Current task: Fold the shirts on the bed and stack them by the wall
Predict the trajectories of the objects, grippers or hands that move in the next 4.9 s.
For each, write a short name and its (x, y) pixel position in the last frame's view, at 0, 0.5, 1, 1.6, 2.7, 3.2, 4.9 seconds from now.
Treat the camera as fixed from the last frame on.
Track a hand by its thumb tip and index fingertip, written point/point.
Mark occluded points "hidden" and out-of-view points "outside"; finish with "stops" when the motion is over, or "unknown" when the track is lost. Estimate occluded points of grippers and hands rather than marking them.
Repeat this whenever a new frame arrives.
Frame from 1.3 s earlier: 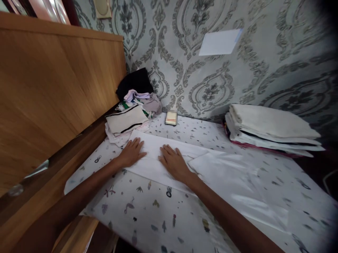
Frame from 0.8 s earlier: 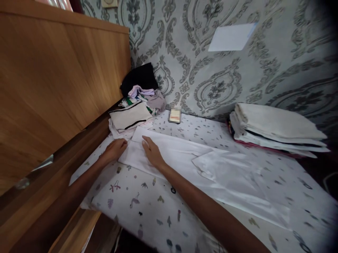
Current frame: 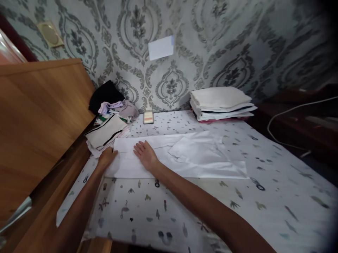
plain white shirt: (174, 156) (188, 155) (190, 154) (190, 154) (184, 157) (185, 155) (212, 153)
left hand: (117, 152)/(116, 154) (156, 134)/(155, 137) (166, 147)/(164, 141) (170, 150)/(168, 144) (147, 140)/(146, 134) (175, 183)/(182, 173) (232, 150)/(222, 139)
right hand: (145, 141)/(138, 141) (163, 137)/(151, 136) (171, 132)/(160, 129) (172, 129)/(168, 125) (167, 134)/(165, 128) (168, 135)/(164, 133) (228, 129)/(213, 130)

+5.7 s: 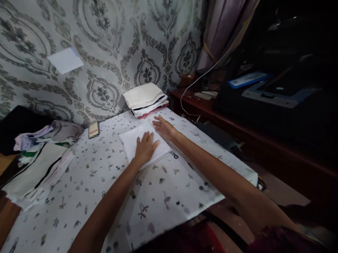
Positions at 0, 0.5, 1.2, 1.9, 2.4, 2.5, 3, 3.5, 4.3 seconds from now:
plain white shirt: (145, 145) (144, 148) (145, 149) (143, 146) (144, 148) (144, 148) (145, 146) (145, 149) (131, 158)
left hand: (158, 141)/(153, 134) (124, 132)/(125, 128) (123, 131)/(124, 132) (137, 179)/(140, 174) (130, 197)/(135, 186) (120, 191)/(125, 186) (145, 167)/(141, 153) (128, 155)/(123, 153) (118, 163)/(116, 159)
right hand: (159, 116)/(152, 117) (135, 133)/(136, 127) (132, 140)/(134, 133) (132, 141)/(133, 134) (131, 142)/(132, 135) (132, 142)/(133, 135) (120, 146)/(118, 142) (134, 133)/(135, 129) (137, 138)/(141, 138)

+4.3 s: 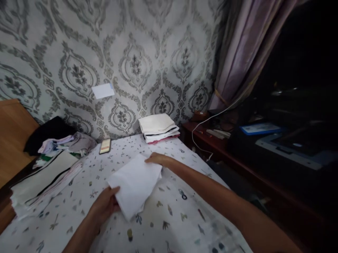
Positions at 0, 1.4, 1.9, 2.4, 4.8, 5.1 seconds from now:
plain white shirt: (135, 184) (157, 123) (155, 126) hidden (155, 124) (155, 124)
cream sleeveless top with black stripes: (45, 178) (45, 178) (45, 178) (45, 178) (97, 227) (105, 234)
left hand: (121, 187)/(120, 181) (147, 120)/(144, 115) (155, 124)/(152, 121) (105, 168)/(108, 160) (58, 169)/(58, 171) (72, 202)/(79, 195)
right hand: (145, 163)/(148, 163) (166, 115)/(165, 113) (156, 122)/(156, 119) unknown

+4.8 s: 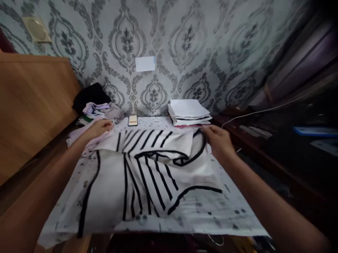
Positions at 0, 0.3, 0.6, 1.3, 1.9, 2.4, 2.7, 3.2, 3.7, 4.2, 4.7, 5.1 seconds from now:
cream sleeveless top with black stripes: (148, 176) (145, 187) (146, 187) (145, 176) (138, 175) (136, 172) (135, 171) (137, 167) (139, 165) (141, 168) (147, 173) (148, 170)
left hand: (115, 127)/(112, 129) (119, 155)/(121, 153) (113, 151)/(116, 152) (117, 132)/(117, 130) (114, 160)/(110, 154) (113, 159)/(112, 156) (113, 161)/(111, 156) (129, 215)/(138, 208) (131, 212)/(141, 202) (106, 209)/(126, 202) (110, 174)/(110, 176) (113, 139)/(110, 141)
right hand: (196, 131)/(198, 136) (180, 160)/(177, 156) (182, 160)/(178, 162) (182, 136)/(180, 134) (193, 145)/(192, 147) (185, 145)/(185, 145) (201, 147)/(200, 146) (207, 180)/(209, 184) (202, 177)/(198, 169) (171, 206)/(166, 207) (170, 194)/(163, 190) (103, 233)/(106, 219)

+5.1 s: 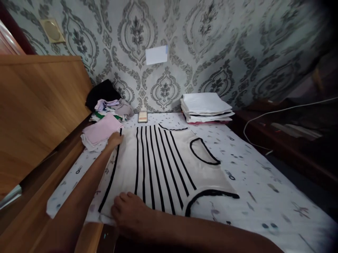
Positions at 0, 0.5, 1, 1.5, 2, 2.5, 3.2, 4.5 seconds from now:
cream sleeveless top with black stripes: (157, 167) (158, 165) (156, 165) (155, 168) (154, 166) (155, 165) (159, 161) (157, 175)
left hand: (123, 135)/(120, 137) (123, 126)/(121, 125) (133, 134)/(134, 127) (144, 140)/(141, 133) (144, 141)/(143, 134) (146, 139)/(145, 131) (137, 133)/(135, 129) (127, 147)/(132, 146)
right hand: (113, 226)/(116, 213) (112, 201)/(111, 200) (122, 201)/(117, 200) (160, 141)/(158, 137) (157, 123)/(156, 122) (154, 130)/(152, 125) (187, 133)/(187, 128) (202, 140)/(197, 138)

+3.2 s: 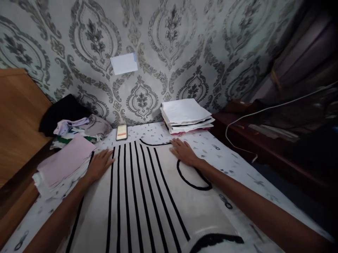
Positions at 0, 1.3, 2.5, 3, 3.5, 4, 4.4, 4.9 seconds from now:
cream sleeveless top with black stripes: (143, 191) (140, 218) (135, 221) (136, 221) (136, 218) (137, 201) (135, 218) (131, 224)
left hand: (112, 158)/(112, 152) (98, 183)/(107, 178) (90, 173)/(95, 171) (121, 173)/(123, 164) (116, 178)/(113, 165) outside unknown
right hand: (170, 149)/(169, 141) (187, 157)/(181, 155) (147, 182)/(145, 187) (140, 175)/(140, 165) (169, 162)/(168, 150) (169, 160)/(168, 149) (181, 171)/(177, 158) (235, 251)/(217, 226)

